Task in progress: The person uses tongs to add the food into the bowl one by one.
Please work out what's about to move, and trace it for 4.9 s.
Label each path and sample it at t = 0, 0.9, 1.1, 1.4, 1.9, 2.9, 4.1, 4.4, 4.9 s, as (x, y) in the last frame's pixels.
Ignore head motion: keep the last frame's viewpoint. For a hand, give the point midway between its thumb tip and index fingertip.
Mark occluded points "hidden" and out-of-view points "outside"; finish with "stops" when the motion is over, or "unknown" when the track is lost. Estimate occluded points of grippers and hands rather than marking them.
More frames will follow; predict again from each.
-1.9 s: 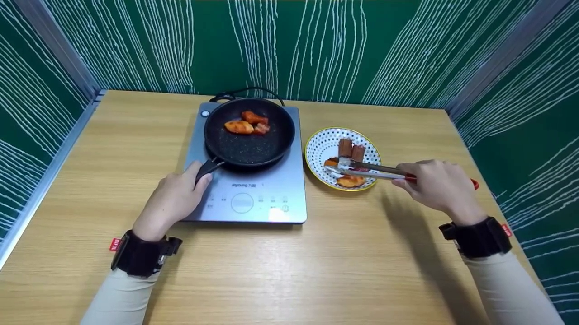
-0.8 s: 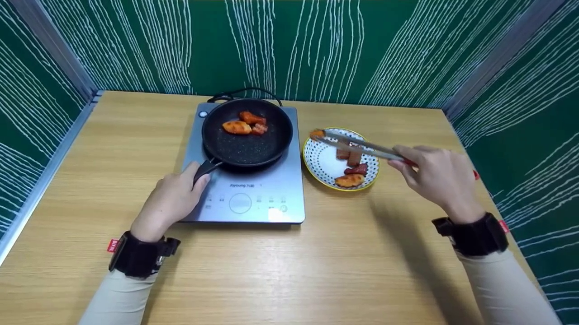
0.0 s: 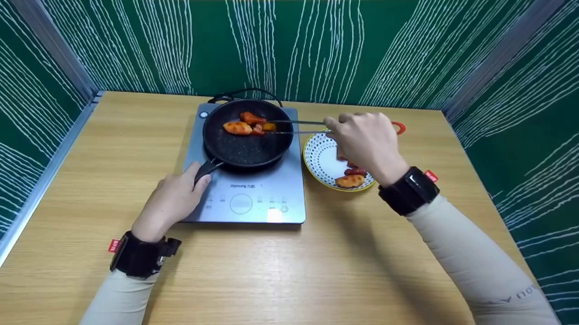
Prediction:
metal tongs with red handles: (327, 127) (324, 128) (327, 129) (322, 133) (327, 130) (328, 126) (404, 164) (396, 166) (394, 167)
right hand: (341, 129) (338, 126) (338, 128) (336, 130) (347, 127) (341, 126) (414, 170) (407, 174) (404, 173)

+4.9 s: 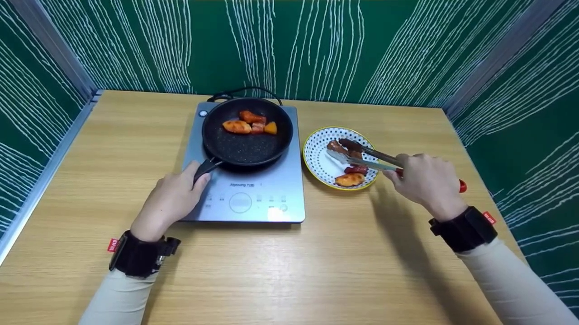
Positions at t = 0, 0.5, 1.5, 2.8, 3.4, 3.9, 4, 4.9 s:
metal tongs with red handles: (394, 165) (392, 167) (396, 168) (309, 146) (287, 142) (286, 145) (287, 146) (295, 143)
brown pork rib piece: (337, 148) (335, 151) (334, 152) (244, 138) (230, 136) stops
right hand: (405, 171) (401, 172) (405, 172) (324, 148) (297, 141) (295, 144) (296, 144) (303, 141)

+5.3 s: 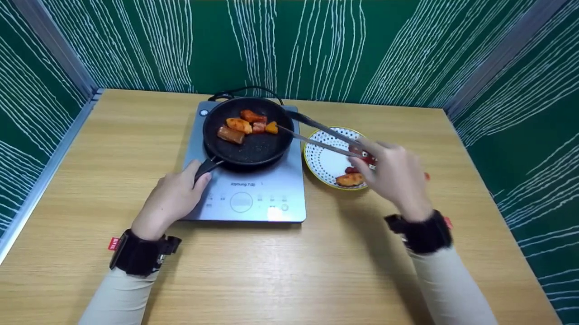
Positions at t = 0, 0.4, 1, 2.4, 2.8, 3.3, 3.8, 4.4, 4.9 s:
metal tongs with red handles: (349, 148) (403, 163) (420, 172) (385, 169) (394, 171) (394, 170) (395, 168) (391, 170) (389, 169)
brown pork rib piece: (356, 151) (356, 151) (356, 151) (339, 148) (338, 148) stops
right hand: (363, 151) (409, 169) (424, 175) (391, 170) (402, 176) (403, 176) (402, 172) (399, 175) (397, 172)

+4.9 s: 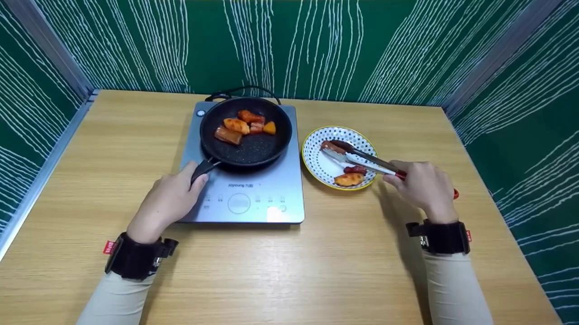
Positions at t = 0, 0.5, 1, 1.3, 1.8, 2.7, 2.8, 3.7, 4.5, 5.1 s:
metal tongs with red handles: (388, 169) (391, 166) (377, 157) (356, 142) (321, 127) (322, 127) (321, 127) (352, 131) (438, 165) (446, 169)
brown pork rib piece: (332, 147) (333, 143) (312, 129) (287, 125) (264, 135) (258, 139) stops
right hand: (396, 171) (399, 167) (390, 156) (366, 145) (333, 128) (332, 128) (332, 128) (361, 132) (442, 169) (449, 173)

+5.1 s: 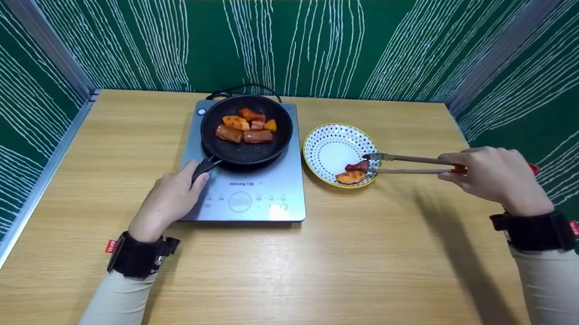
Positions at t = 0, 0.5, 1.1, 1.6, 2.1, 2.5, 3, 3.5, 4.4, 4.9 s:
metal tongs with red handles: (449, 166) (440, 166) (424, 165) (420, 165) (403, 159) (363, 146) (308, 148) (289, 150) (329, 145) (393, 157)
dark red chicken drumstick: (358, 166) (357, 164) (354, 155) (348, 154) (327, 142) (285, 130) (237, 141) (227, 144) (229, 150) (229, 150)
right hand: (451, 170) (442, 170) (433, 169) (426, 169) (410, 163) (373, 147) (321, 151) (301, 150) (340, 145) (401, 158)

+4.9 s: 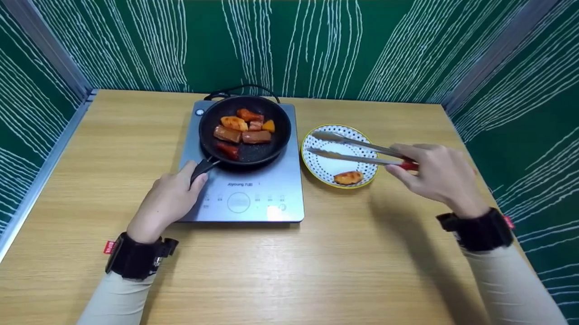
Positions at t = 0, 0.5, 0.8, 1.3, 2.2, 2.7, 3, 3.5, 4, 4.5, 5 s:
metal tongs with red handles: (391, 157) (431, 173) (432, 174) (420, 169) (414, 172) (410, 172) (407, 162) (361, 134) (327, 127) (321, 127) (321, 127)
orange grilled chicken wing: (348, 178) (348, 178) (348, 178) (342, 168) (342, 163) (341, 162) (334, 150) (279, 129) (259, 141) (256, 145) (254, 147)
right hand: (399, 158) (434, 175) (436, 177) (428, 174) (420, 177) (418, 176) (415, 166) (369, 136) (335, 131) (327, 131) (327, 131)

